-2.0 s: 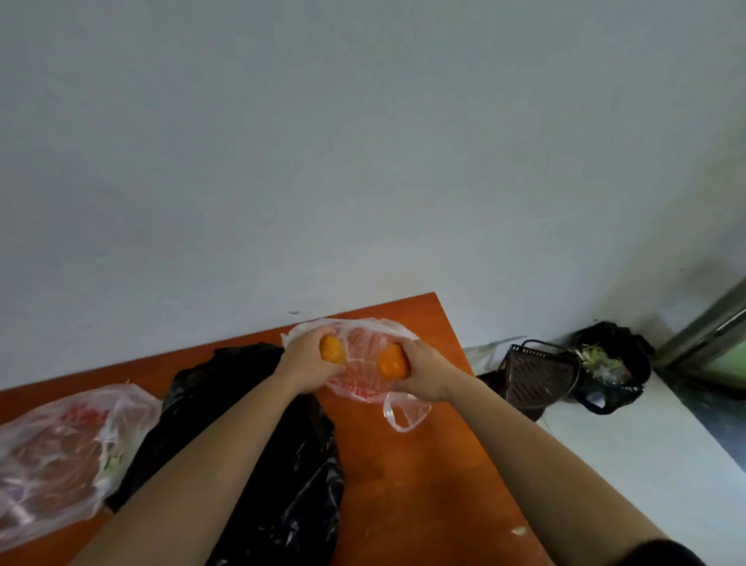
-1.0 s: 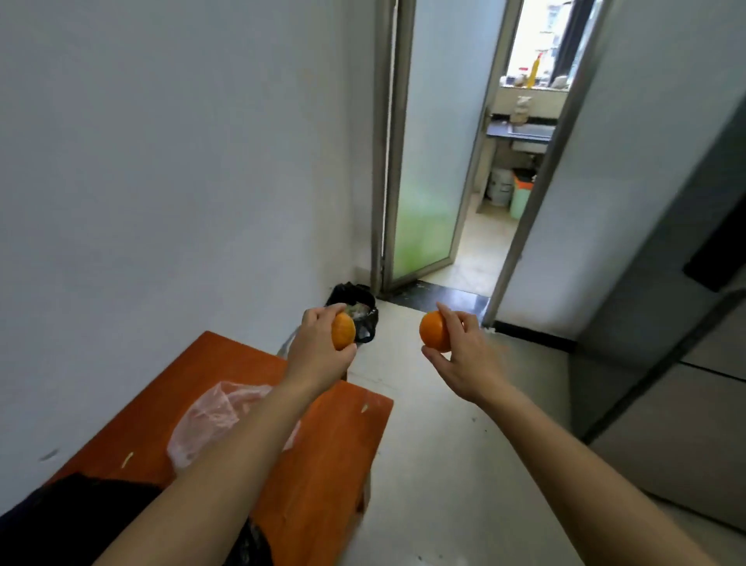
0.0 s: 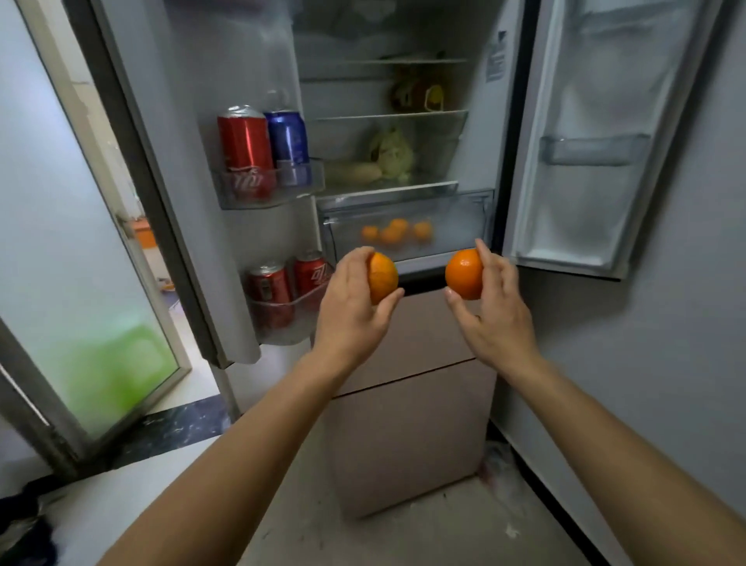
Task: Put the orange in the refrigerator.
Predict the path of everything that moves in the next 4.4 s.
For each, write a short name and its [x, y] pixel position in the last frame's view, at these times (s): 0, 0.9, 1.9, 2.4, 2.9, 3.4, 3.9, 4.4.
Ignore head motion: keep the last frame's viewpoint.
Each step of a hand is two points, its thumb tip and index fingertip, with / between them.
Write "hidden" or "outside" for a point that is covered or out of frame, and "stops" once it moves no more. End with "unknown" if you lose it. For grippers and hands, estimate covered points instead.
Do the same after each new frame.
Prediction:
yellowish orange: [380, 277] [378, 176] [377, 224] [380, 207] stops
bright orange: [465, 273] [421, 164] [420, 216] stops
clear plastic refrigerator drawer: [408, 230] [408, 230] [408, 230] [408, 230] [412, 228] [397, 211] [398, 208] [442, 201]
left hand: [400, 292]/[370, 252] [380, 187]/[366, 182] [373, 236]/[364, 237] [379, 180]/[372, 190] [389, 234]/[377, 207] [373, 222]/[365, 190] [371, 224]/[362, 192] [395, 257]/[381, 247]
right hand: [448, 290]/[482, 241] [412, 180]/[412, 159] [419, 224]/[425, 227] [414, 185]/[411, 188] [420, 225]/[433, 198] [417, 218]/[414, 187] [412, 218]/[410, 187] [417, 257]/[418, 239]

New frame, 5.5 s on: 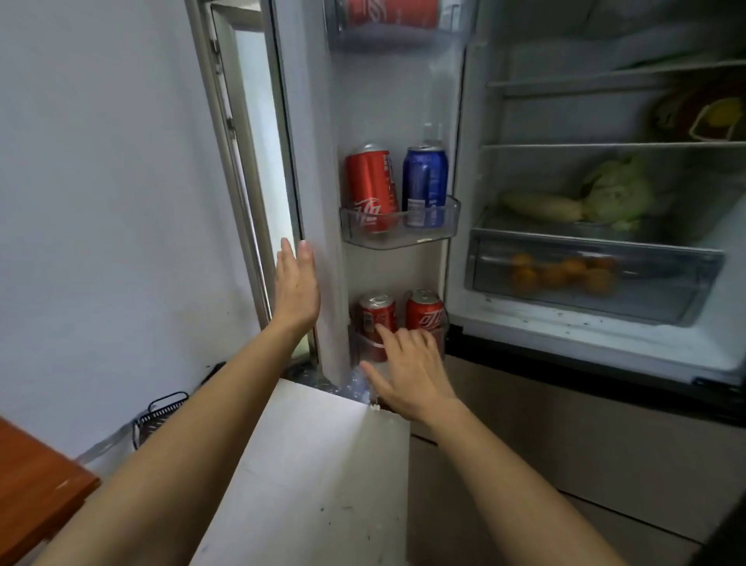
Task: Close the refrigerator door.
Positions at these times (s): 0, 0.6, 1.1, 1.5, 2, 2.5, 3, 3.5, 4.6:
refrigerator door with torn papers and cans: [371, 187] [466, 205] [500, 187] [505, 173] [506, 170] [528, 172] [633, 185] stops
left hand: [305, 245]/[285, 237] [462, 281]/[411, 245] [531, 274]/[505, 234] [534, 272]/[550, 227] [527, 273]/[560, 223] [570, 281]/[580, 237] outside outside [526, 311]/[542, 263]
right hand: [366, 359]/[381, 324] [522, 365]/[520, 331] [557, 361]/[583, 319] [556, 331]/[580, 315] [581, 310]/[576, 309] [649, 349]/[647, 341] outside outside [604, 305]/[655, 271]

